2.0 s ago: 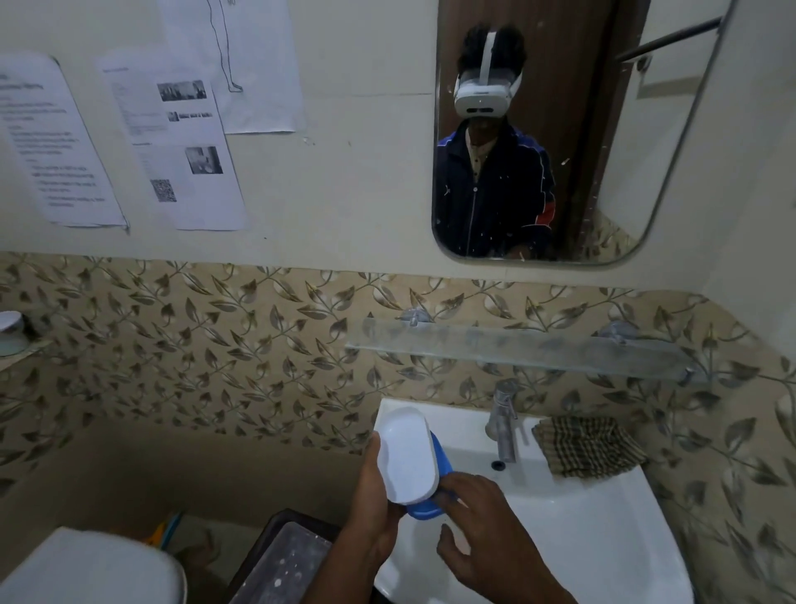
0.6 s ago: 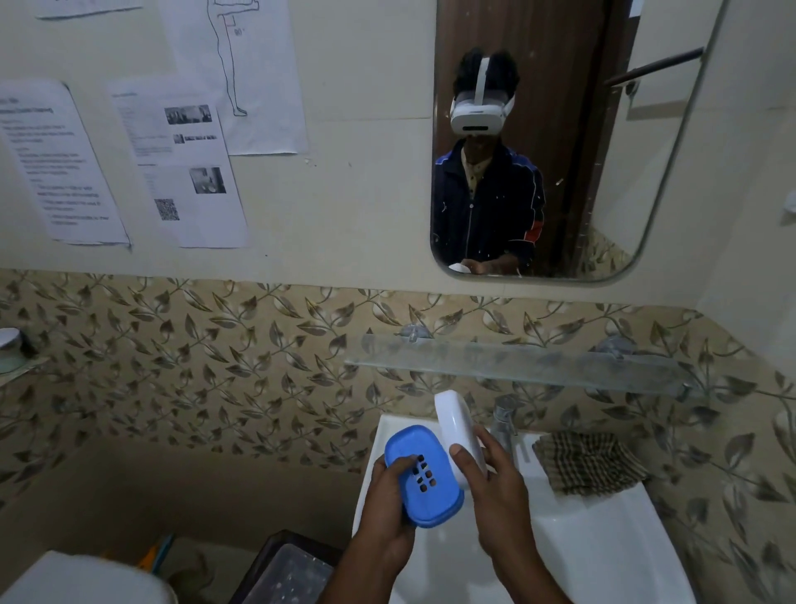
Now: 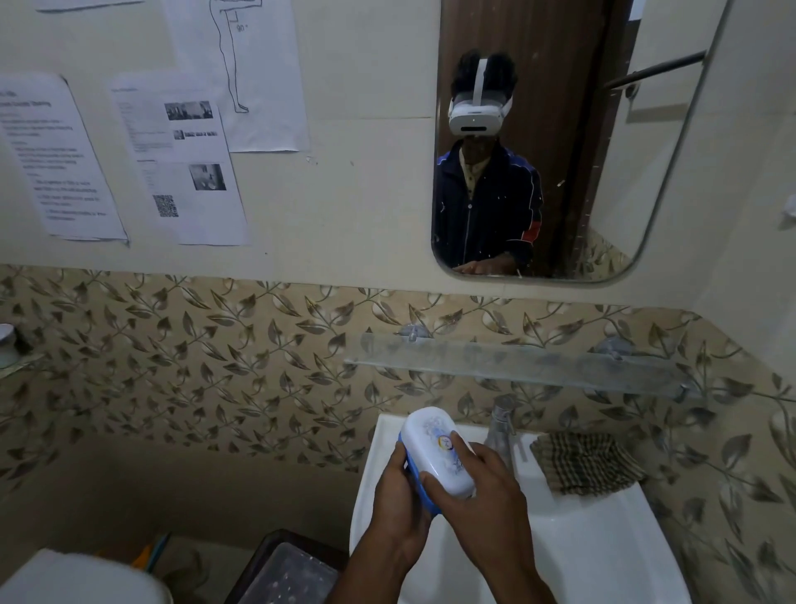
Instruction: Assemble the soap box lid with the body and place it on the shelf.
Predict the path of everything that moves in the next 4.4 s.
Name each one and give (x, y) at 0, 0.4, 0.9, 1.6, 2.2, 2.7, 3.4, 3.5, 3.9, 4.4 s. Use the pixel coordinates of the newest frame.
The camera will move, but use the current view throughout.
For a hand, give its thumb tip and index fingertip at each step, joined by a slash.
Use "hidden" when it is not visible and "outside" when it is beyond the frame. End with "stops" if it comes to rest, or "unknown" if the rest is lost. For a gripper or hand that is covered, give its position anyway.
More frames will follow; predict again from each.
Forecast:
white soap box lid: (437, 452) (437, 452) (431, 460) (447, 466) (481, 431) (507, 348) stops
blue soap box body: (418, 479) (417, 478) (410, 468) (444, 495) (479, 463) (507, 373) stops
left hand: (407, 441)/(440, 440) (406, 441)/(437, 441) (436, 451)/(434, 438) (420, 437)/(426, 447) (450, 421)/(443, 420) (489, 351)/(480, 344) (482, 345)/(468, 342) (482, 344)/(469, 341) (482, 344)/(471, 340) (472, 343)/(456, 344)
right hand: (425, 475)/(452, 428) (423, 477)/(450, 430) (417, 490)/(440, 434) (467, 473)/(475, 452) (510, 438)/(518, 434) (534, 347)/(538, 355) (528, 342)/(533, 345) (529, 342)/(533, 345) (531, 341)/(536, 346) (542, 339)/(542, 349)

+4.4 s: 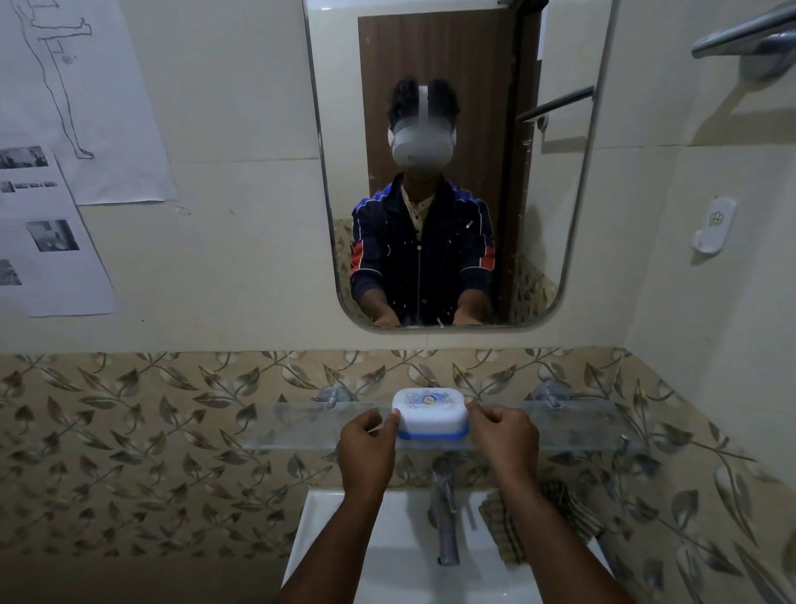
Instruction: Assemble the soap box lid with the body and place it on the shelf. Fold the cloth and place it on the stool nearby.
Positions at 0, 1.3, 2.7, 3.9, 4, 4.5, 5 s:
checkered cloth: (539, 519) (535, 520) (472, 581) (473, 540) (469, 546) (434, 581) (428, 576)
left hand: (392, 410)/(377, 409) (513, 585)/(510, 576) outside/(447, 571) (412, 494)/(427, 480) (412, 483)/(429, 475) (371, 466)/(419, 490) (385, 524)/(389, 517)
right hand: (471, 397)/(473, 407) (554, 520)/(563, 503) (480, 590)/(471, 519) (496, 443)/(475, 429) (481, 466)/(492, 420) (477, 477)/(462, 470) (458, 536)/(462, 487)

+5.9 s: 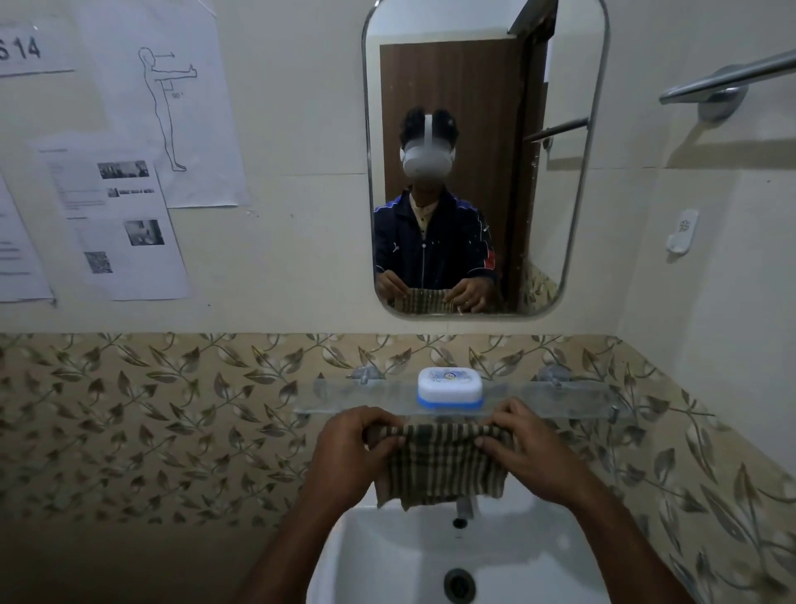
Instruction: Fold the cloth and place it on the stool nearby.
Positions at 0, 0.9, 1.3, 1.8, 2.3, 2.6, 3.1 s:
checkered cloth: (440, 462) (240, 570) outside outside outside outside outside
left hand: (400, 438)/(402, 430) outside outside outside outside outside outside
right hand: (476, 437)/(474, 436) (235, 553)/(245, 527) outside outside outside outside outside

